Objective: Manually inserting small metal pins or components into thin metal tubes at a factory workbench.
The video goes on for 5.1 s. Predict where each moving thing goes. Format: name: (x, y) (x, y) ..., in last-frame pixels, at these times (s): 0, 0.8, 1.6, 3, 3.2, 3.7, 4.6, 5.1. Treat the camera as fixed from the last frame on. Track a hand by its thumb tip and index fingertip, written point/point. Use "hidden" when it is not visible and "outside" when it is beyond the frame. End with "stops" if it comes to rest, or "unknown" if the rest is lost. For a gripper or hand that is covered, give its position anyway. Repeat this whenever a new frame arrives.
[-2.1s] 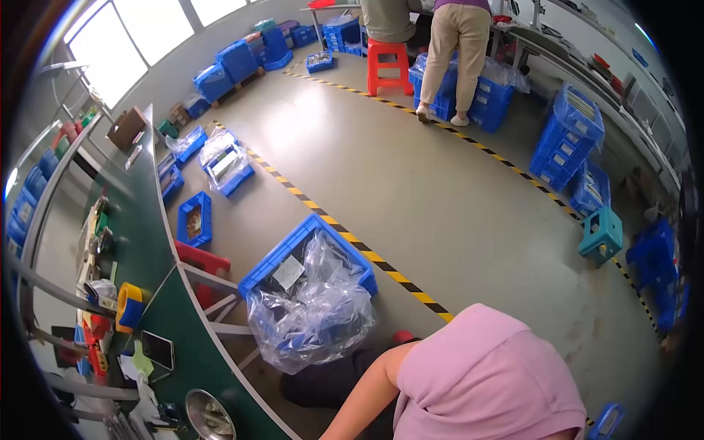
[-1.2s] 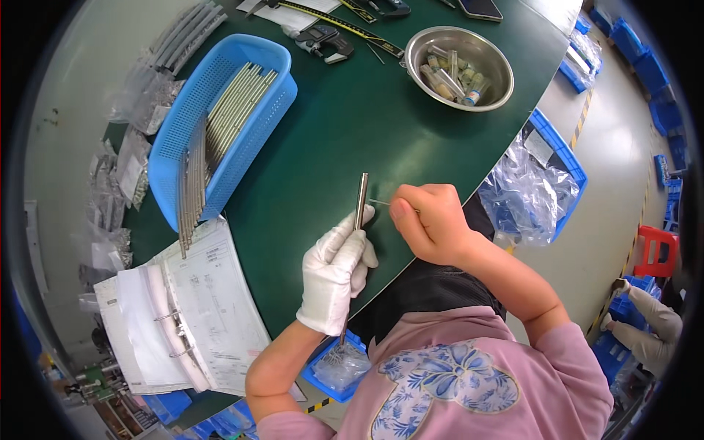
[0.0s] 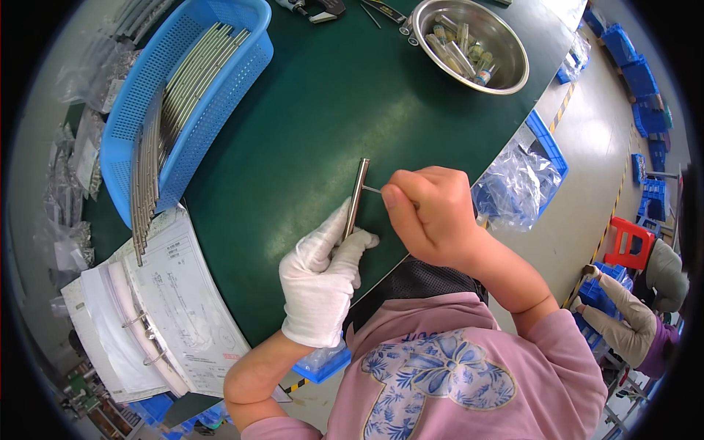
small metal pin: (376, 190) (360, 225) (354, 255) (372, 277) (377, 281) (366, 281) (382, 304) (374, 302)
left hand: (365, 239)/(354, 201) (337, 233)/(347, 200) (318, 203)/(335, 183) (317, 192)/(334, 176) (315, 191)/(330, 173) (313, 190)/(331, 171) (312, 189)/(328, 168) (308, 187)/(326, 169)
right hand: (382, 192)/(404, 207) (367, 231)/(388, 233) (361, 259)/(382, 262) (376, 272)/(395, 274) (385, 288)/(398, 288) (372, 289)/(395, 293) (387, 308)/(403, 309) (380, 306)/(402, 313)

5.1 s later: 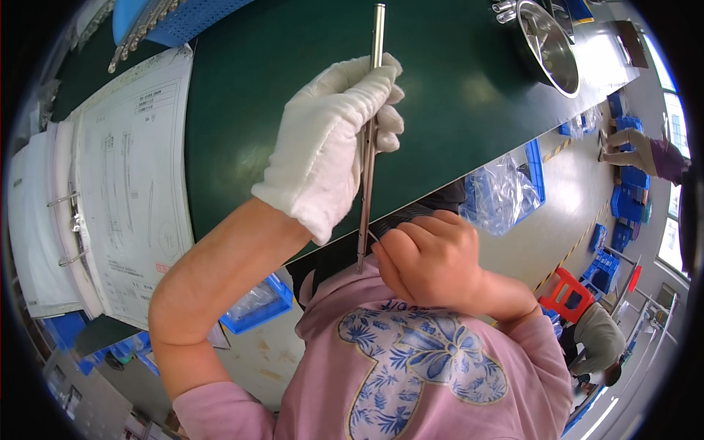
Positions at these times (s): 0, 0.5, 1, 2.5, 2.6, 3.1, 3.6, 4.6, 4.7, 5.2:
thin metal tube with holes: (370, 145) (355, 141) (339, 135) (345, 144) (344, 145) (342, 144) (345, 136) (345, 134) (344, 139) (347, 143)
small metal pin: (375, 239) (374, 237) (365, 246) (370, 210) (369, 210) (364, 208) (377, 151) (365, 139) (362, 144) (364, 154)
left hand: (375, 72)/(397, 68) (344, 53)/(375, 54) (315, 40)/(375, 50) (309, 38)/(361, 70) (309, 38)/(361, 70) (308, 37)/(359, 66) (308, 35)/(354, 66) (307, 45)/(343, 77) (304, 47)/(343, 79) (309, 48)/(345, 85)
right hand: (378, 246)/(406, 259) (378, 247)/(400, 251) (371, 254)/(392, 257) (380, 217)/(400, 224) (371, 218)/(400, 225) (362, 214)/(388, 211) (372, 164)/(396, 160) (371, 142)/(387, 140) (365, 145)/(385, 145) (368, 156)/(387, 154)

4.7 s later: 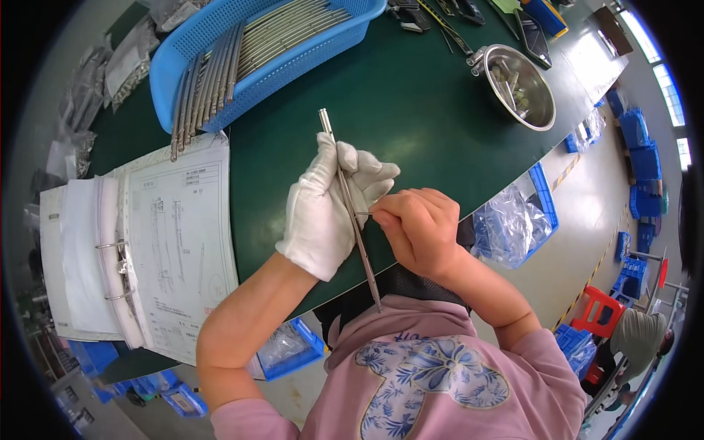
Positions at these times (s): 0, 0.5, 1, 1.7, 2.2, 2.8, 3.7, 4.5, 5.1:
thin metal tube with holes: (351, 211) (351, 215) (350, 214) (349, 211) (351, 210) (355, 212) (381, 220) (371, 226) (163, 111)
small metal pin: (366, 213) (369, 221) (362, 222) (357, 170) (354, 175) (353, 132) (379, 117) (381, 100) (335, 92)
left hand: (314, 137)/(345, 165) (317, 139)/(347, 169) (318, 139)/(346, 169) (321, 139)/(366, 150) (325, 141)/(368, 152) (332, 143)/(356, 165) (363, 123)/(390, 142) (350, 123)/(381, 143) (187, 56)/(191, 54)
right hand: (369, 213)/(384, 212) (372, 222)/(386, 220) (371, 223)/(378, 219) (362, 170)/(376, 168) (367, 173)/(370, 173) (356, 126)/(367, 127) (385, 109)/(390, 111) (386, 82)/(388, 91) (343, 84)/(350, 85)

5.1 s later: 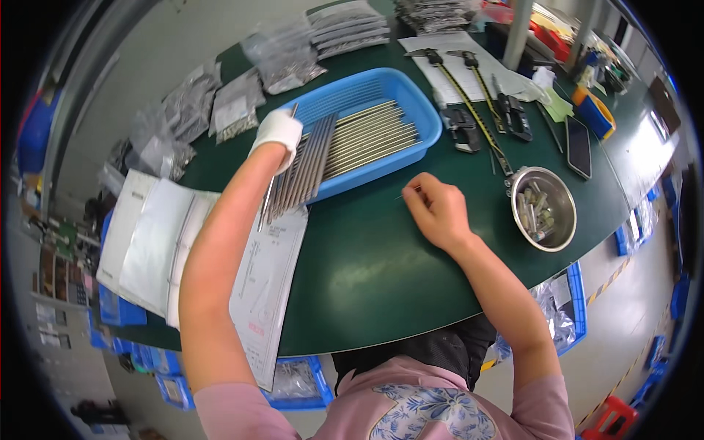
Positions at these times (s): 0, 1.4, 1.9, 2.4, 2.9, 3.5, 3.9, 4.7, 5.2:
thin metal tube with holes: (275, 167) hidden (291, 163) stops
small metal pin: (403, 195) hidden (410, 231) (413, 232) (412, 236) (414, 250) (411, 260) (414, 258) (410, 293)
thin metal tube with holes: hidden (405, 107) (391, 288) (400, 292) stops
left hand: (299, 124)/(302, 122) (408, 51)/(423, 61) (392, 256)/(404, 261) (403, 266)/(414, 271) (404, 269)/(416, 270) (405, 266)/(417, 266) (406, 267)/(418, 264) (406, 265)/(417, 264) (404, 261)/(416, 261)
right hand: (410, 190)/(415, 191) (415, 187)/(425, 185) (418, 230)/(418, 224) (423, 231)/(420, 226) (421, 235)/(421, 232) (423, 251)/(425, 249) (418, 262)/(421, 258) (419, 263)/(422, 263) (417, 294)/(419, 291)

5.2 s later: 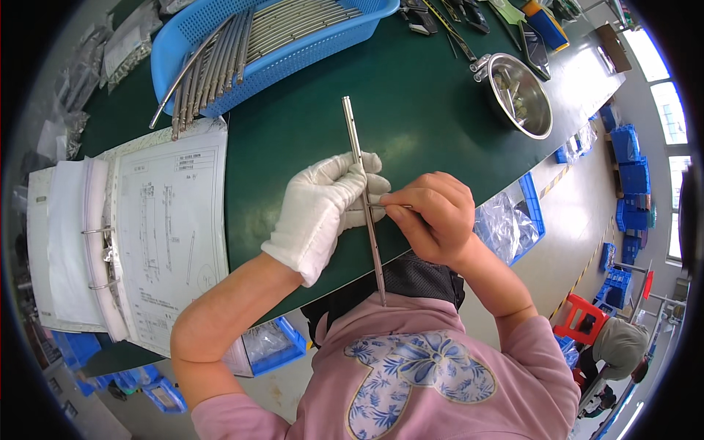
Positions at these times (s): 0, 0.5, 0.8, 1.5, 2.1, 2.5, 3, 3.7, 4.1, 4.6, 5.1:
small metal pin: (382, 206) (377, 204) (378, 205) (391, 242) (388, 244) (399, 273) (399, 265) hidden hidden hidden (411, 257)
thin metal tube with holes: (365, 202) (364, 202) (366, 203) (365, 203) (363, 204) (362, 205) (366, 198) (442, 106) (429, 134) (360, 179) (346, 199)
right hand: (389, 205)/(394, 201) (387, 207)/(391, 200) (385, 211)/(393, 205) (400, 243)/(402, 238) (395, 248)/(398, 241) (405, 275)/(407, 267) (411, 267)/(409, 262) (454, 199)/(452, 196) (444, 227)/(440, 240) (408, 267)/(416, 270) (426, 257)/(417, 252)

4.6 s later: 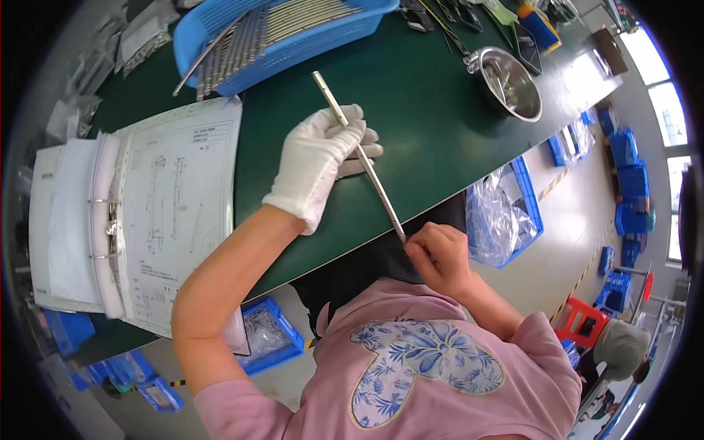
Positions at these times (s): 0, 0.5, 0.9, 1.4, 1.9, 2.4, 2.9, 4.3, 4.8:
small metal pin: hidden (411, 230) (391, 231) (392, 238) (383, 205) (380, 208) (369, 166) (359, 125) (351, 133)
thin metal tube with holes: (362, 156) (348, 174) (350, 173) (353, 174) stops
left hand: (362, 120)/(363, 115) (337, 128)/(342, 120) (339, 130)/(346, 120) (341, 131)/(348, 121) (345, 130)/(352, 122) (346, 130)/(351, 122) (349, 134)/(354, 125) (361, 149)/(364, 126) (361, 151)/(365, 131)
right hand: (408, 245)/(416, 249) (424, 231)/(416, 226) (404, 233)/(398, 227) (404, 243)/(400, 230) (397, 207)/(395, 202) (391, 209)/(390, 206) (378, 170)/(381, 167) (365, 125)/(364, 124) (362, 133)/(365, 131)

